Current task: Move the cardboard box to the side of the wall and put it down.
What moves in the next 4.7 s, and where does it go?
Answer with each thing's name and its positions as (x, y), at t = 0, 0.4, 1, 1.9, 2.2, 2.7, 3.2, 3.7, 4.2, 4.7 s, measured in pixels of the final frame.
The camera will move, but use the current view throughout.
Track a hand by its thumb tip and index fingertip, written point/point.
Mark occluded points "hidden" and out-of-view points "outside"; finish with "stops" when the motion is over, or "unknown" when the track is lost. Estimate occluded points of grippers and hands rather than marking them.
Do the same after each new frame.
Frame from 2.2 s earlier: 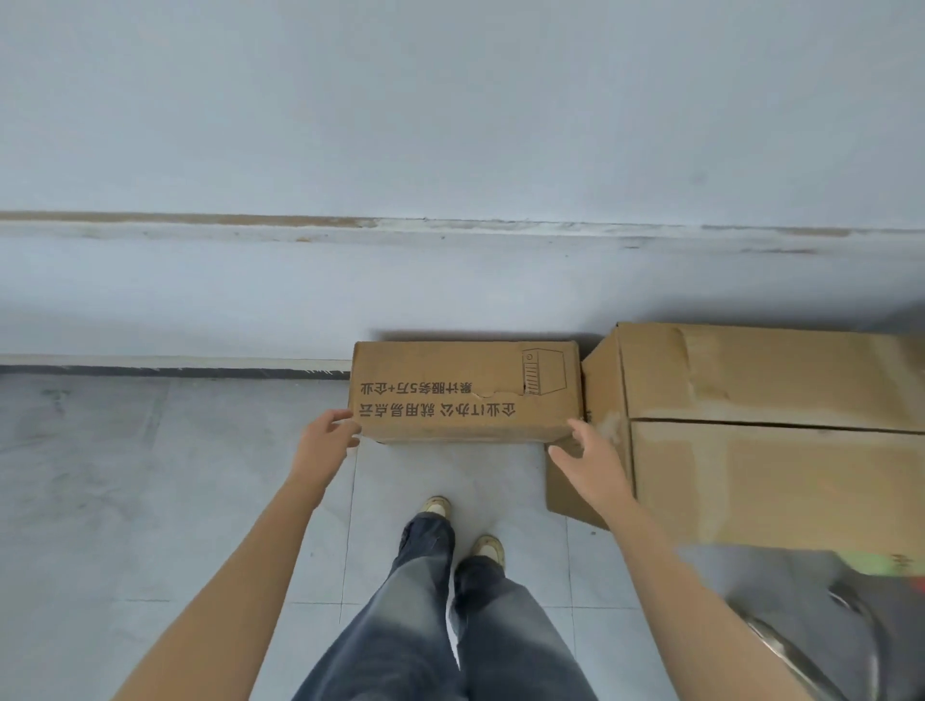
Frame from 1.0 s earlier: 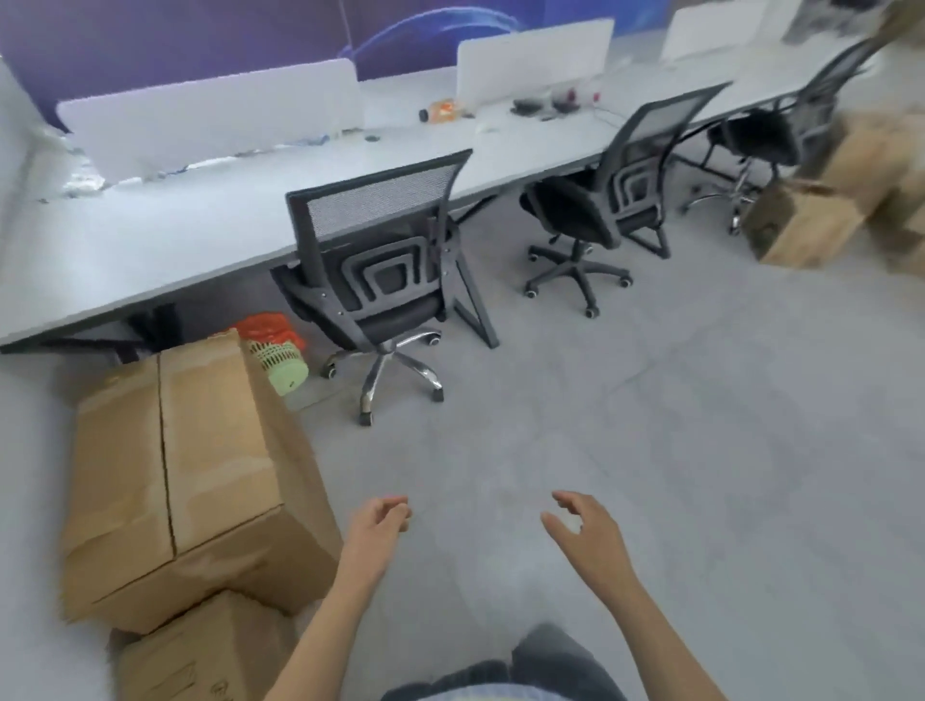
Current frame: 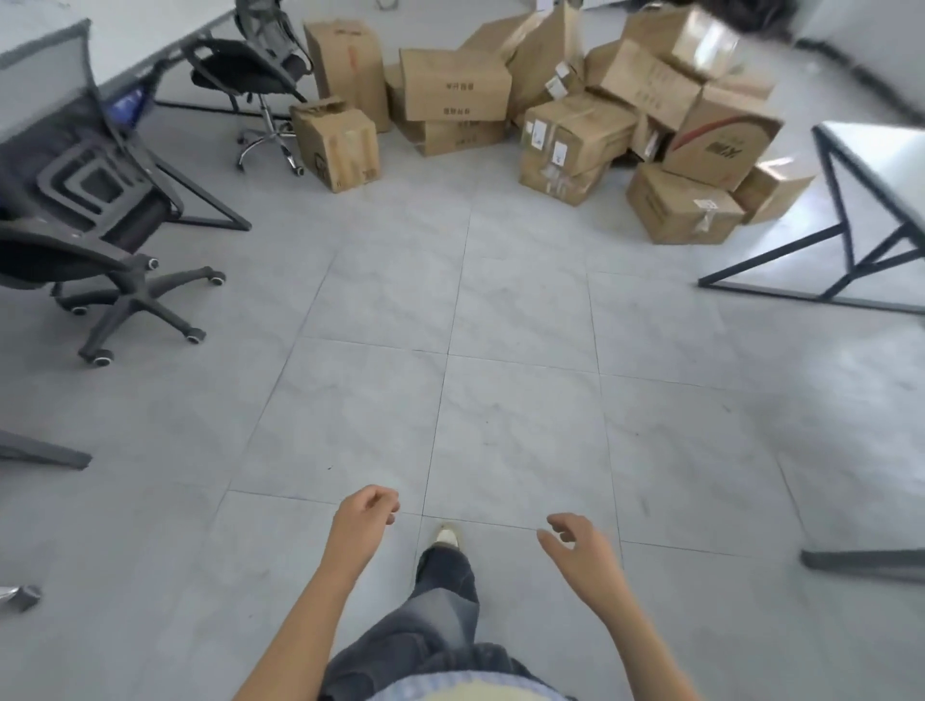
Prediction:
left hand: (392, 494)/(403, 503) (447, 335)/(455, 344) (523, 197)/(527, 206) (487, 106)/(492, 106) (500, 67)/(505, 68) (490, 63)/(493, 65) (492, 31)/(496, 30) (525, 25)/(528, 24) (557, 32)/(559, 29) (581, 31)/(583, 31)
right hand: (540, 530)/(546, 514) (542, 352)/(547, 349) (585, 208)/(585, 212) (546, 121)/(545, 126) (555, 73)/(555, 80) (541, 65)/(541, 72) (541, 47)/(542, 55) (569, 33)/(569, 39) (592, 40)/(593, 47) (626, 52)/(626, 60)

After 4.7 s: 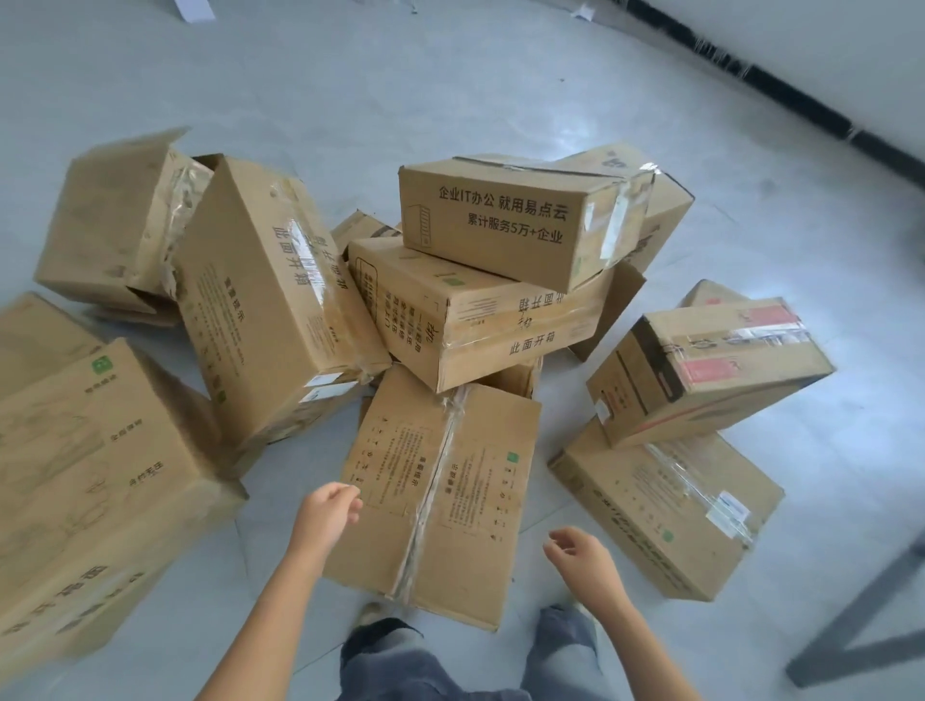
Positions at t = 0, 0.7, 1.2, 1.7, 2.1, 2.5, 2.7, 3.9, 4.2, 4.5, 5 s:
cardboard box with computer tower print and loose tape: (523, 220) (523, 220) (523, 220) (523, 220) (530, 217) (529, 217) (534, 220) (586, 218) (614, 209) (641, 191) (656, 198)
left hand: (353, 489)/(363, 498) (593, 441)/(600, 445) (561, 287)/(570, 292) (519, 166)/(513, 169) (525, 197)/(518, 187) (524, 200)/(520, 189) (523, 193)/(521, 184) (511, 148)/(481, 136) (541, 88)/(514, 64) (580, 51)/(552, 16) (616, 87)/(575, 65)
right hand: (546, 540)/(545, 532) (729, 478)/(716, 473) (687, 292)/(679, 292) (597, 175)/(595, 166) (571, 204)/(571, 192) (576, 205)/(577, 197) (596, 210)/(594, 201) (709, 227)/(724, 226) (777, 149)/(796, 150) (821, 122)/(829, 124) (889, 78)/(917, 65)

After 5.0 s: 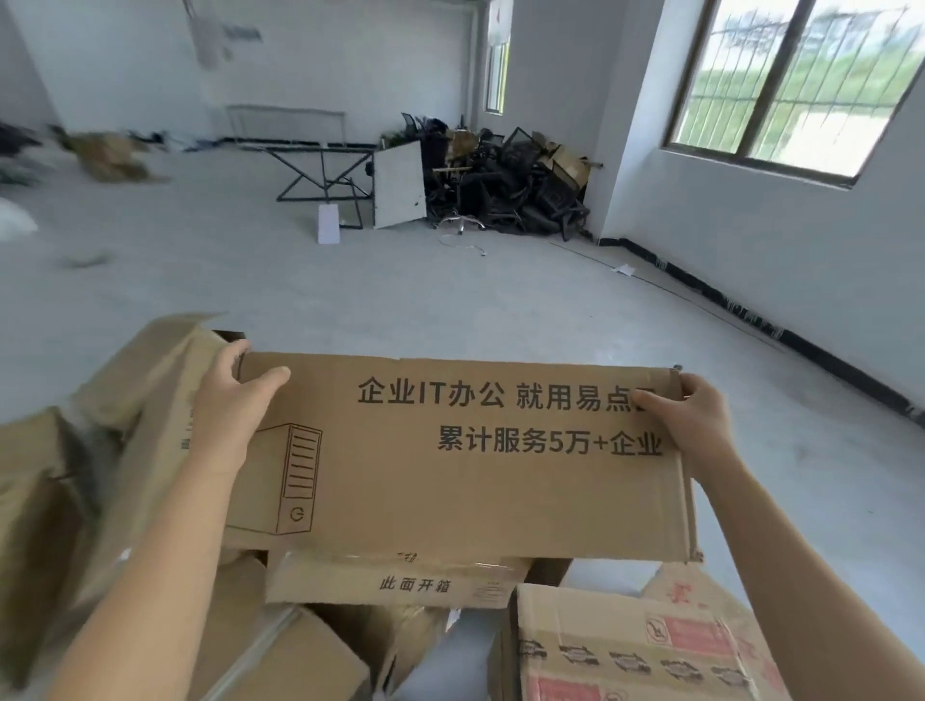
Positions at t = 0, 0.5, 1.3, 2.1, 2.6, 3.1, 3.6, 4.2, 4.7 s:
cardboard box with computer tower print and loose tape: (460, 457) (282, 511) hidden hidden hidden hidden hidden hidden hidden
left hand: (288, 363)/(267, 339) outside unknown
right hand: (625, 395)/(646, 389) (452, 384)/(474, 370) outside unknown

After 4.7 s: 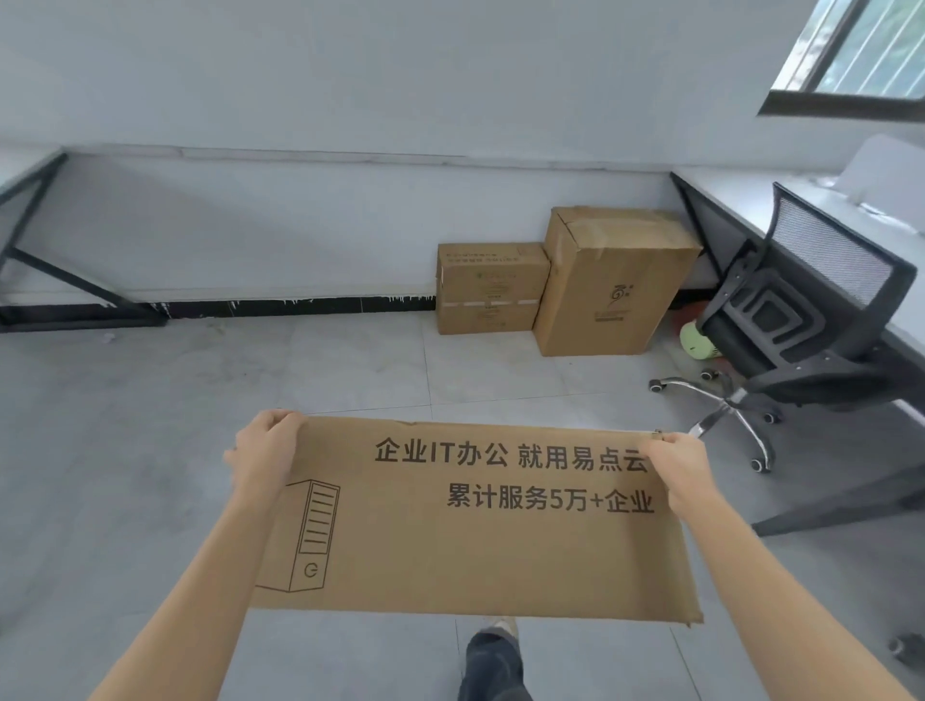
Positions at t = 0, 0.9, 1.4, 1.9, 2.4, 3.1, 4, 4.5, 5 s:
cardboard box with computer tower print and loose tape: (474, 519) (513, 274) (512, 235) (526, 229) (511, 229) (507, 270) (509, 245) (522, 248) (522, 248)
left hand: (295, 417)/(302, 411) (416, 238)/(420, 239) (428, 207)/(433, 205) (451, 209)/(451, 209) (439, 219)/(443, 215) (447, 255)/(447, 256) (471, 239)/(469, 245) (507, 173)/(510, 171) (564, 175)/(570, 177)
right hand: (642, 454)/(641, 446) (597, 249)/(597, 256) (583, 221)/(581, 223) (578, 218)/(577, 221) (562, 222)/(560, 224) (545, 259)/(555, 260) (534, 248)/(535, 248) (571, 177)/(577, 176) (606, 201)/(617, 202)

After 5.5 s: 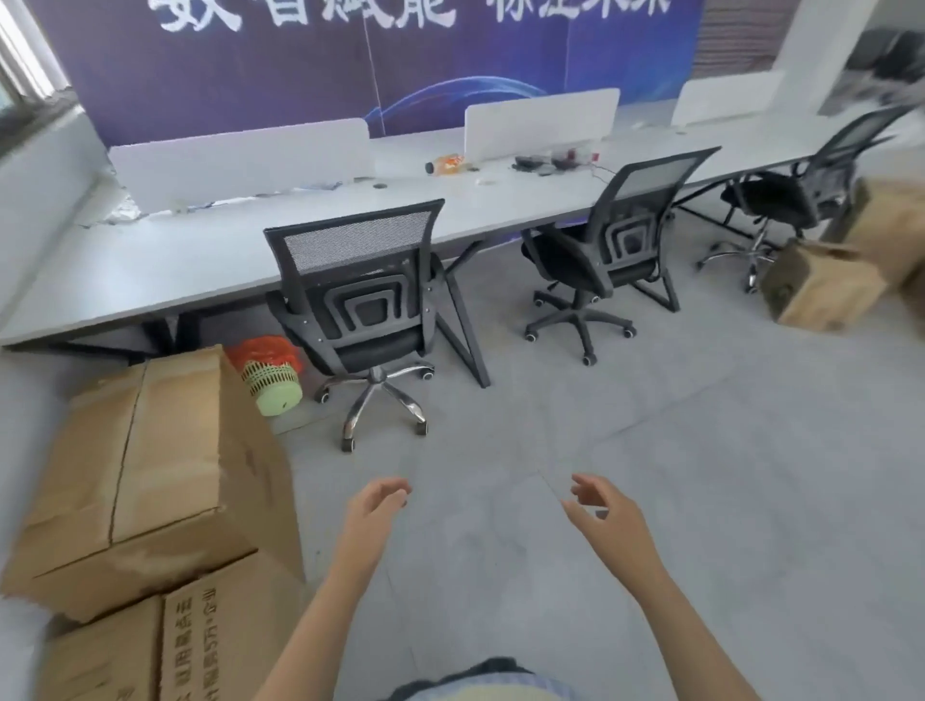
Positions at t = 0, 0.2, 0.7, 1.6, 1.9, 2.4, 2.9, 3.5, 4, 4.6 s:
left hand: (399, 496)/(412, 490) (529, 562)/(547, 561) (779, 598)/(806, 611) (870, 423)/(887, 429) (916, 353)/outside (914, 261)/outside outside outside outside outside
right hand: (563, 505)/(564, 479) (709, 608)/(711, 583) outside outside outside outside outside outside outside outside

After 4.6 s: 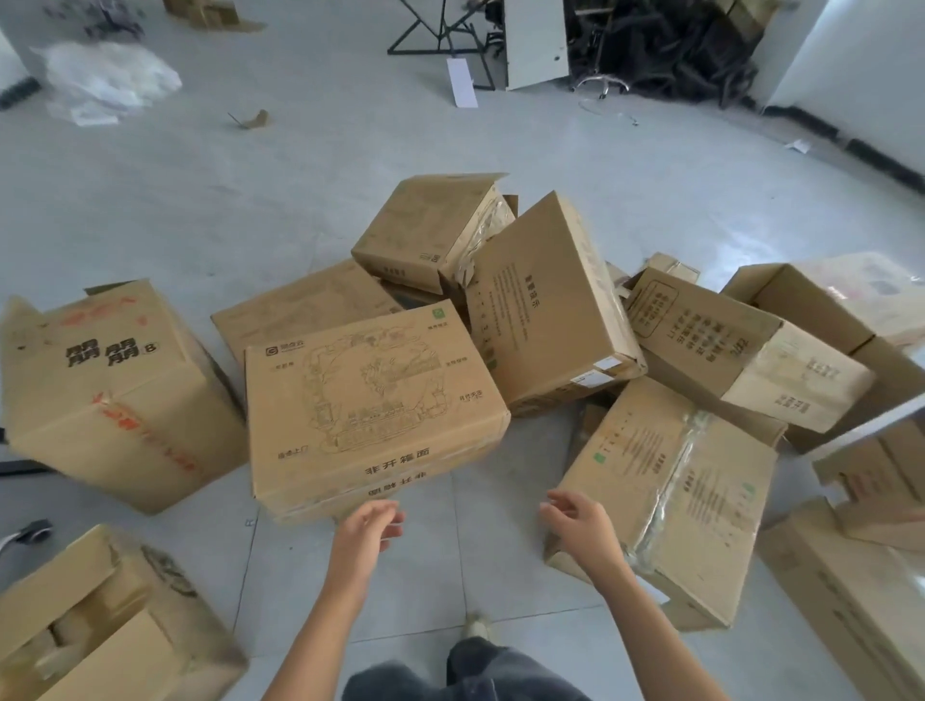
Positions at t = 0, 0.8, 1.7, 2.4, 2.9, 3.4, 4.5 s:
taped cardboard box with computer tower print and white labels: (669, 496) (669, 496) (669, 496) (669, 496) (669, 496) (675, 491) (763, 543)
left hand: (390, 511)/(404, 513) (547, 342)/(557, 345) (730, 459)/(744, 461) (766, 460)/(783, 459) (802, 528)/(794, 523) (692, 562)/(660, 570) (784, 611)/(750, 618)
right hand: (541, 505)/(545, 495) (652, 422)/(655, 424) (889, 491)/(876, 489) (890, 411)/(869, 401) (876, 435)/(853, 425) (774, 457)/(768, 437) (824, 432)/(810, 401)

